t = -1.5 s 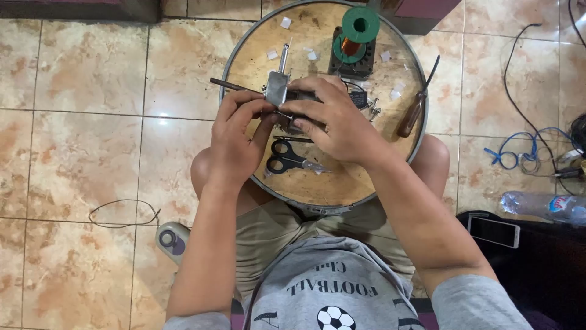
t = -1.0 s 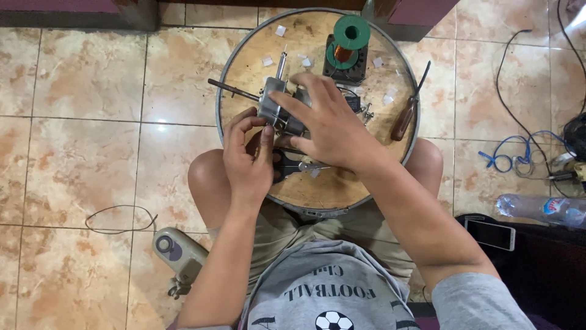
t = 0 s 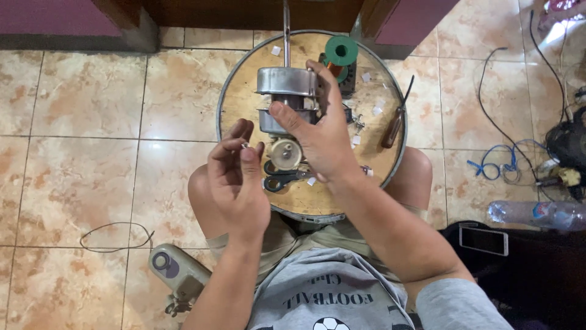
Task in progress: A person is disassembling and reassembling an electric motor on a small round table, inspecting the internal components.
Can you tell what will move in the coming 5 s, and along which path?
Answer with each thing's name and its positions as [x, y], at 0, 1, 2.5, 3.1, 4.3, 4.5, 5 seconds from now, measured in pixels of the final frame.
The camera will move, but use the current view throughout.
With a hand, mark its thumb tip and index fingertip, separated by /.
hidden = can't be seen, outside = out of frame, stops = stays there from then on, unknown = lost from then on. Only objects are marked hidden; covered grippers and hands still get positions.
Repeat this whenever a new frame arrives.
silver electric motor: [287, 103] [270, 126] [277, 118] [281, 116] [271, 111] [277, 111] [279, 110]
screwdriver with flag-pattern handle: [364, 171] [364, 171] [338, 177] [352, 144] [330, 163] stops
long thin bolt: hidden hidden hidden hidden [270, 98] [275, 100] [282, 95]
left hand: [253, 153]/[245, 146] [237, 94]/[238, 93] [259, 88]/[254, 83] [257, 84]/[257, 82] [265, 103]/[264, 100] [270, 113]/[266, 105] [270, 110]/[271, 108]
right hand: [274, 111]/[307, 63] [298, 161]/[310, 125] [341, 189]/[336, 167] [343, 145]/[353, 128] [283, 89]/[275, 81] [303, 97]/[297, 90] [301, 97]/[294, 94]

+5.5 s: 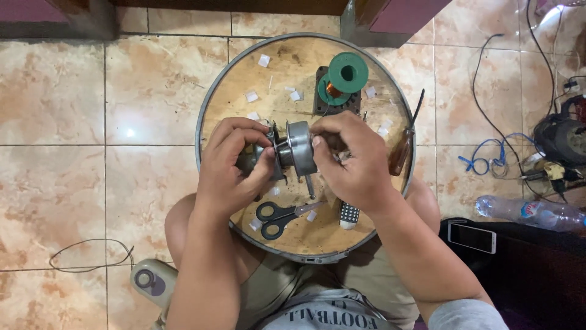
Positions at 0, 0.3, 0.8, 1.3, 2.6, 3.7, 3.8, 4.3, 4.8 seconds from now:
left hand: [272, 148]/[271, 146] [272, 151]/[271, 146] [268, 156]/[270, 150] [268, 155]/[268, 150] [280, 158]/[271, 151] stops
right hand: [320, 136]/[311, 130] [293, 151]/[291, 133] [285, 154]/[285, 138] [285, 151]/[283, 136] [298, 141]/[284, 140] [304, 149]/[294, 143] [305, 149]/[294, 143] [304, 147]/[298, 143] [306, 139]/[299, 137]

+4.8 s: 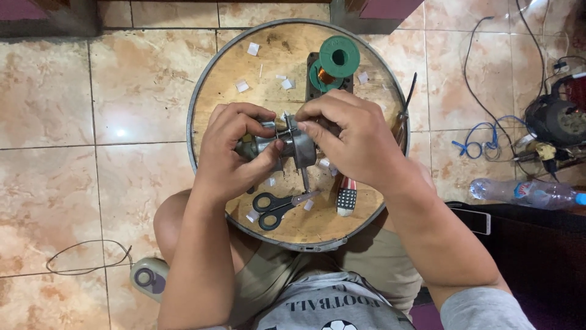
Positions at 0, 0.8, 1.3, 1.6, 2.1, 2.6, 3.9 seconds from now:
silver electric motor: [287, 147] [290, 147] [291, 146] [292, 146] [282, 147] [278, 149] [280, 136]
long thin bolt: [285, 131] [288, 131] [288, 132] [289, 133] [283, 139] [280, 142] [318, 144]
left hand: [282, 142]/[273, 136] [284, 141]/[273, 137] [286, 139]/[276, 136] [287, 143]/[276, 137] [295, 183]/[276, 109] [290, 181]/[270, 119] [302, 170]/[273, 106]
right hand: [305, 122]/[298, 120] [302, 126]/[298, 125] [304, 131]/[300, 127] [307, 129]/[299, 129] [299, 143]/[297, 134] [296, 145]/[293, 129] [319, 154]/[317, 144]

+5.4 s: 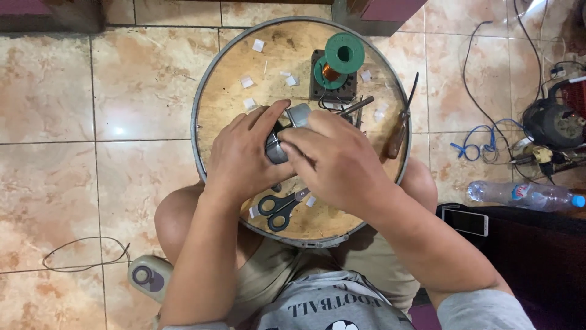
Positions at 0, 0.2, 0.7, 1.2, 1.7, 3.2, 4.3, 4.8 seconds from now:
left hand: [295, 159]/[285, 101] [297, 161]/[287, 102] [297, 160]/[279, 96] [300, 162]/[283, 99] [268, 147]/[291, 115] [278, 147]/[288, 136] [275, 145]/[285, 136] [278, 144]/[283, 129]
right hand: [289, 149]/[282, 138] [290, 148]/[281, 134] [293, 141]/[289, 133] [292, 141]/[290, 129] [299, 138]/[291, 123] [301, 142]/[296, 135] [306, 145]/[291, 136] [299, 145]/[285, 131]

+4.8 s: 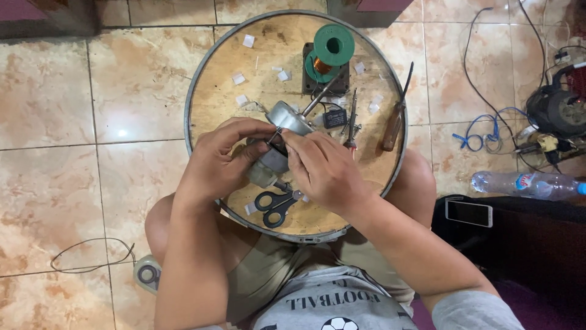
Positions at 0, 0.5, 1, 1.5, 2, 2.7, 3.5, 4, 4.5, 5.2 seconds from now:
left hand: [271, 145]/[275, 129] [270, 143]/[277, 122] [272, 150]/[279, 129] [267, 141]/[277, 119] [267, 154]/[271, 136] [268, 155]/[270, 142] [267, 155]/[268, 145] stops
right hand: [290, 144]/[276, 131] [339, 156]/[323, 146] [314, 131]/[309, 122] [297, 126]/[286, 125] [297, 138]/[282, 125] [297, 140]/[286, 129] [295, 140]/[280, 121] [290, 135]/[279, 117] [280, 126]/[278, 113] [289, 135]/[278, 112]

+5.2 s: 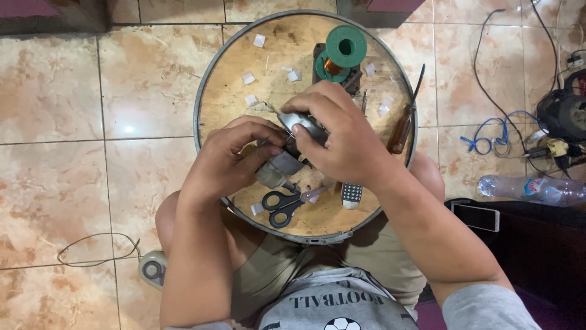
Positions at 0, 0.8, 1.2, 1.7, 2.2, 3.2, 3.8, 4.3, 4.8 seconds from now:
left hand: [274, 154]/[277, 145] [272, 154]/[274, 145] [273, 154]/[276, 143] [274, 154]/[277, 146] [273, 155]/[276, 146] [274, 155]/[276, 146] [274, 154]/[276, 148] [274, 156]/[278, 148] [283, 168]/[276, 139]
right hand: [298, 132]/[288, 109] [301, 136]/[293, 127] [297, 134]/[295, 121] [300, 136]/[295, 123] [304, 137]/[297, 126] [306, 133]/[298, 123] [303, 138]/[295, 124] [303, 139]/[296, 125] [347, 145]/[351, 135]

